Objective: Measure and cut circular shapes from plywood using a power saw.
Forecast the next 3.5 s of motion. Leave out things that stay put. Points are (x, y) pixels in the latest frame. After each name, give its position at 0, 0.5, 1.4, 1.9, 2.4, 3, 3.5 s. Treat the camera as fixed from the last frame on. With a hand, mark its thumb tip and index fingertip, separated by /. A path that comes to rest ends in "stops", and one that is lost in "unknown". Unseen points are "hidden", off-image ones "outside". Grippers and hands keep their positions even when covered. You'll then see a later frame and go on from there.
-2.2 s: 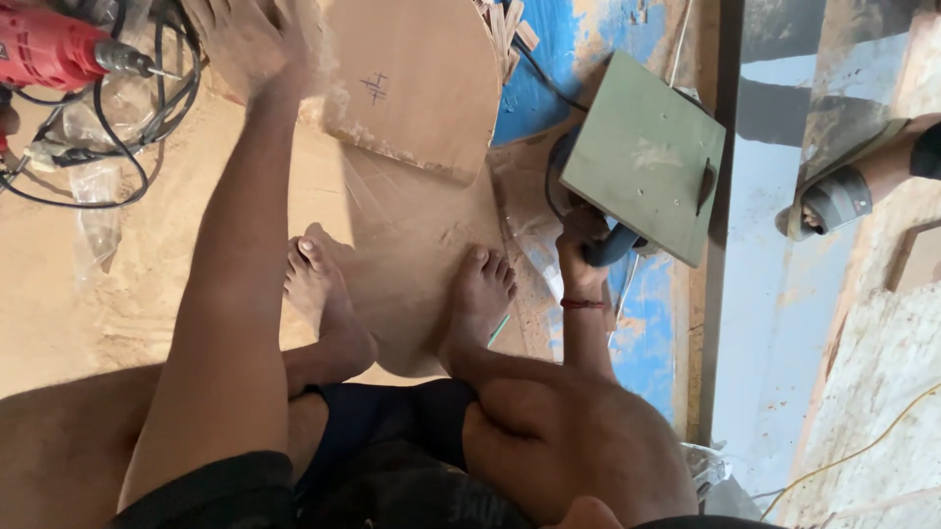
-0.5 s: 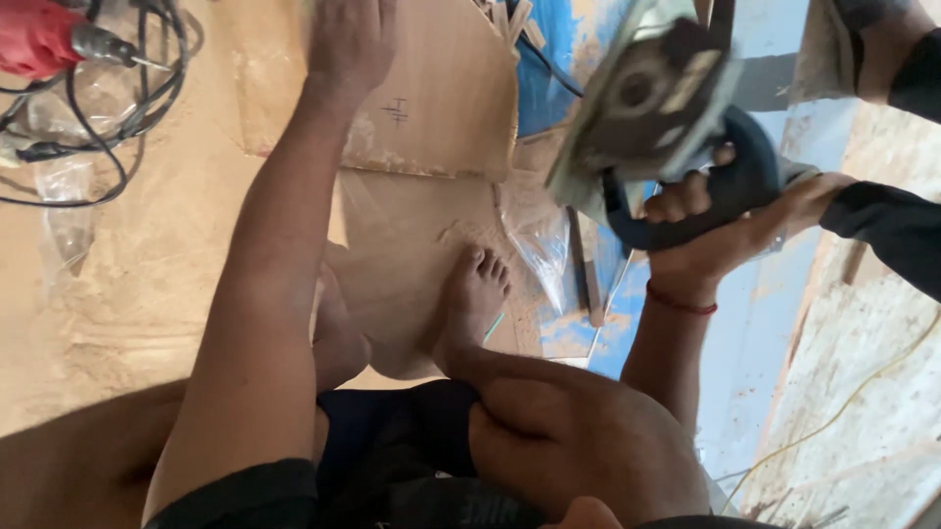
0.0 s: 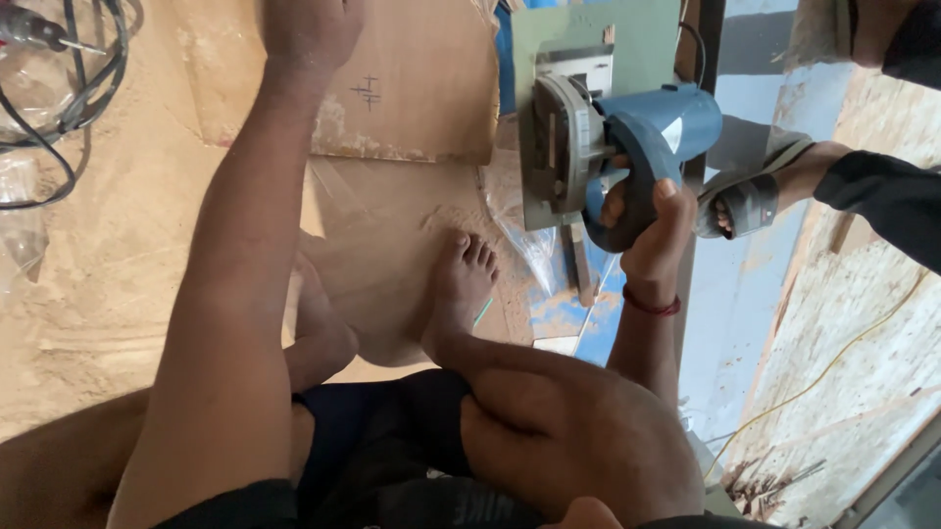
blue circular saw with green base plate: (615, 129) (605, 136) (597, 134) (599, 133) (585, 115) (578, 109) (568, 108)
plywood piece with curved edge: hidden hidden (344, 30) (329, 27) (335, 16) (332, 18) (324, 12)
right hand: (670, 181)/(619, 164) (656, 190)/(608, 174) (696, 167)/(635, 161) (646, 185)/(604, 170) (617, 179)/(580, 165) (611, 170)/(574, 169) (604, 166)/(570, 158)

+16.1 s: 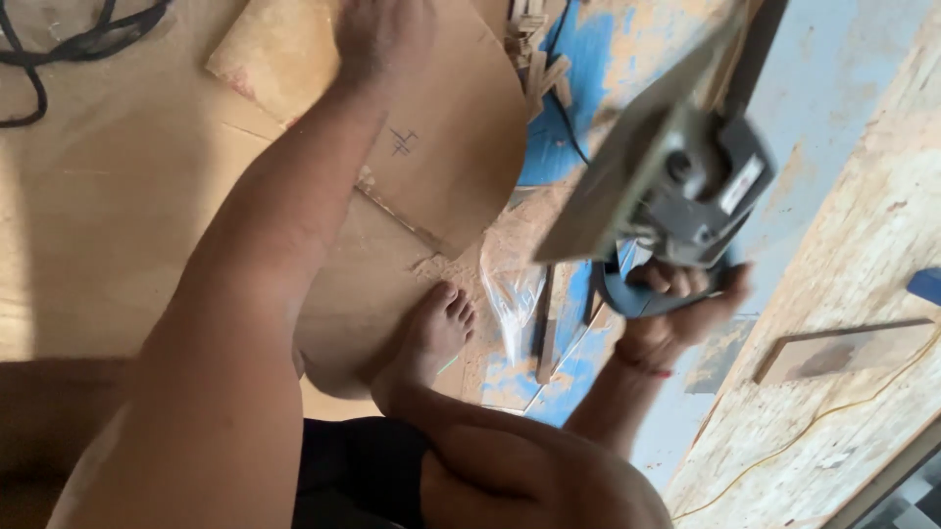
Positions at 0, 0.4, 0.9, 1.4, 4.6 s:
blue circular saw with green base plate: (669, 176) (642, 230) (661, 228) (689, 239) (612, 160)
plywood piece with curved edge: (385, 103) (376, 105) (397, 109) (453, 101) (374, 108)
left hand: outside/(411, 4) outside (415, 9)/outside (549, 185)/(554, 178) outside
right hand: (749, 268)/(710, 263) (634, 286)/(632, 285) (627, 272)/(624, 272) (644, 284)/(630, 267) (673, 217)/(616, 202)

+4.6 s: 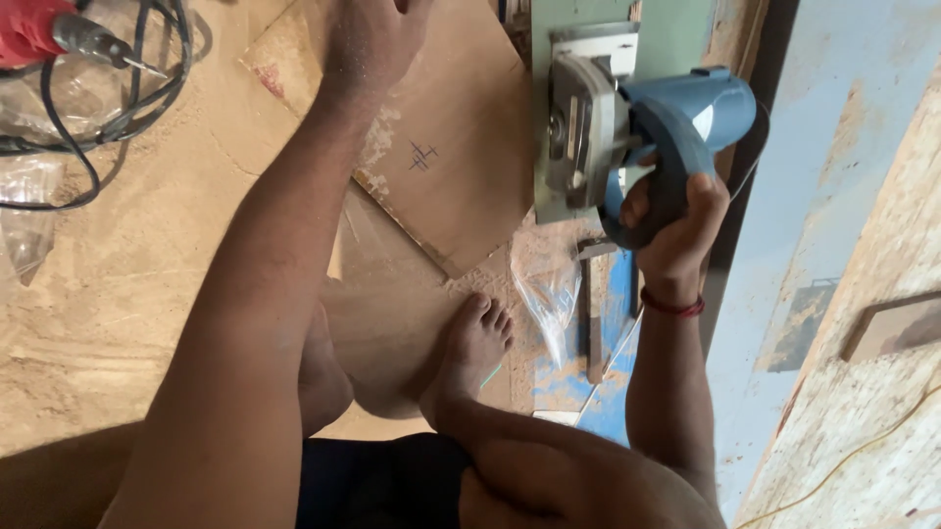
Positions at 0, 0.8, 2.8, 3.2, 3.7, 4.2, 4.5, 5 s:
blue circular saw with green base plate: (632, 125) (674, 206) (806, 258) stops
plywood piece with curved edge: (404, 115) (388, 120) (467, 149) (476, 127) (468, 130) (470, 132) (467, 132) (484, 151)
left hand: outside/(402, 3) outside (414, 48)/(382, 0) (434, 29)/outside (438, 16)/(375, 0) (435, 24)/(378, 10) (428, 28)/(373, 10) (458, 65)/outside
right hand: (706, 174)/(647, 168) (646, 265)/(648, 261) unknown

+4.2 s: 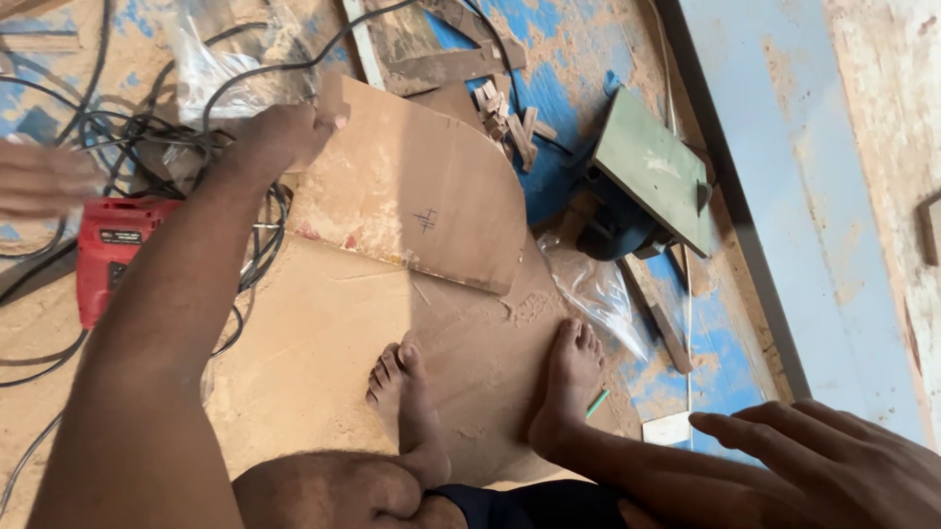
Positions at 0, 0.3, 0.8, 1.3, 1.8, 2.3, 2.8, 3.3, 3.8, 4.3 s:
plywood piece with curved edge: (407, 185) (407, 186) (418, 195) (411, 202) (410, 235) (409, 258) (411, 260) (421, 260) (425, 260) (440, 198)
left hand: (344, 117)/(307, 124) (342, 121)/(305, 125) (371, 138)/(367, 80) (377, 157)/(375, 106) (380, 184)/(361, 144) (377, 215)/(372, 189) (406, 189)/(422, 186) (417, 187)/(439, 177) (418, 230)/(434, 176) (402, 208)/(420, 164)
right hand: (758, 515)/(710, 430) (747, 522)/(676, 460) outside/(669, 462) (751, 489)/(699, 444) (751, 475)/(714, 430) (735, 489)/(698, 436) (737, 511)/(660, 452) (767, 502)/(711, 454) (730, 506)/(655, 423) (747, 481)/(717, 416)

